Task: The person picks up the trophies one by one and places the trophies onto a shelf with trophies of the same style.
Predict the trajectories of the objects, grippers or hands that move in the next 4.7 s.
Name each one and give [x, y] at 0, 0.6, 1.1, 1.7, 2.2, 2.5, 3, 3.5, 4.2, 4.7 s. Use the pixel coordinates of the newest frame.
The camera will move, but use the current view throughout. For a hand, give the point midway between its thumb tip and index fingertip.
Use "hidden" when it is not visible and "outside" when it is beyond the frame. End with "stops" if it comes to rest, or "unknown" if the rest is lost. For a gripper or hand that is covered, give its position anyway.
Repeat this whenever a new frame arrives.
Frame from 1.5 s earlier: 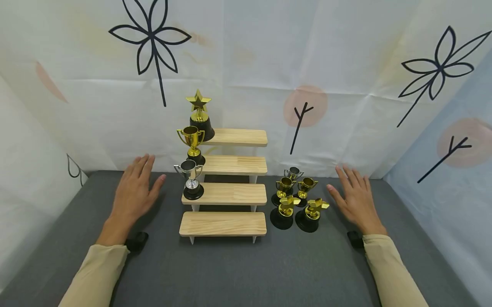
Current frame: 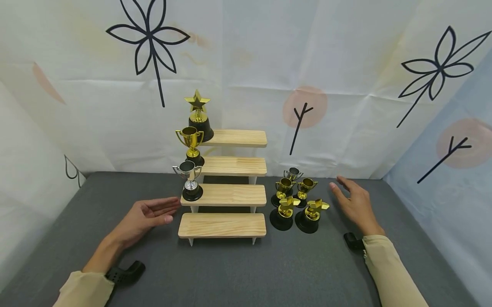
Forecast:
gold star trophy with black base: [311, 216] [311, 216] [311, 216] [311, 216] [311, 216] [311, 216] [311, 215] [310, 215] [314, 209] [320, 205]
left hand: [172, 208] [178, 222] [181, 226] [182, 226] unknown
right hand: [335, 182] [334, 182] [333, 182] [334, 175] [326, 189] [322, 197] [317, 205] [316, 209] [323, 201] [331, 195]

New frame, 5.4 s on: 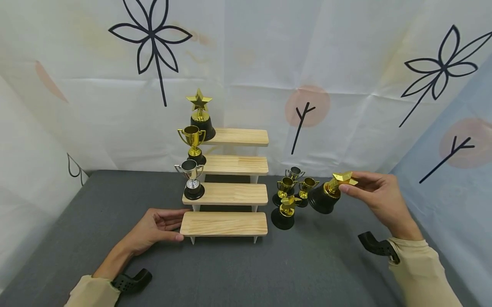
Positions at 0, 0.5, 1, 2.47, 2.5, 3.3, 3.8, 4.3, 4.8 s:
gold star trophy with black base: [330, 192] [322, 176] [303, 160] [265, 126] [264, 126] [248, 120] [245, 121] [244, 120] [240, 120]
right hand: [342, 182] [335, 166] [314, 147] [269, 109] [268, 109] [251, 102] [246, 104] [244, 104] [239, 103]

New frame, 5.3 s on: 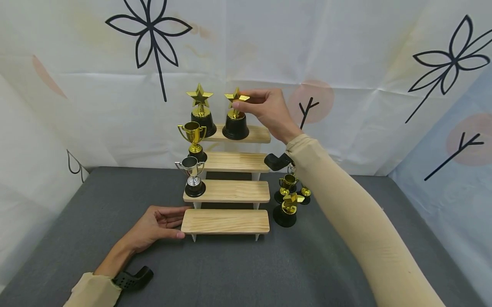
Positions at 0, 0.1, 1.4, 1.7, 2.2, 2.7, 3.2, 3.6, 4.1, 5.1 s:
right hand: [234, 99] [233, 98] [228, 98] [228, 98] [227, 98] [227, 98] [232, 99] [245, 100] [259, 107] [284, 142]

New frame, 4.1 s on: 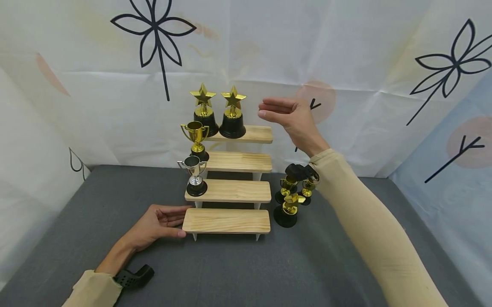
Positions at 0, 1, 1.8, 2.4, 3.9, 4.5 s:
right hand: [262, 107] [286, 143] [301, 166] [305, 182] [296, 198] [293, 201]

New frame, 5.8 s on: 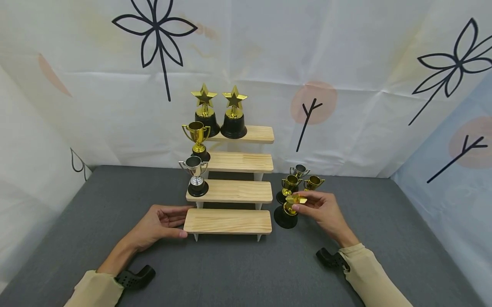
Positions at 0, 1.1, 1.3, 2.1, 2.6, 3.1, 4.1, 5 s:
gold star trophy with black base: [288, 211] [297, 203] [298, 201] [301, 200] [301, 199] [303, 191] [292, 161] [281, 142]
right hand: [293, 202] [305, 193] [307, 192] [311, 191] [312, 189] [314, 181] [301, 147] [287, 125]

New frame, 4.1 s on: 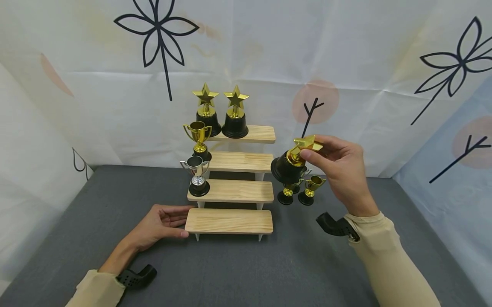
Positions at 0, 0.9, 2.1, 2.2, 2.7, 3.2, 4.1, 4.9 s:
gold star trophy with black base: [294, 161] [283, 142] [271, 126] [270, 126] [267, 125] [266, 122] [265, 119] [265, 117]
right hand: [303, 147] [289, 125] [274, 109] [273, 108] [269, 108] [267, 105] [266, 102] [265, 101]

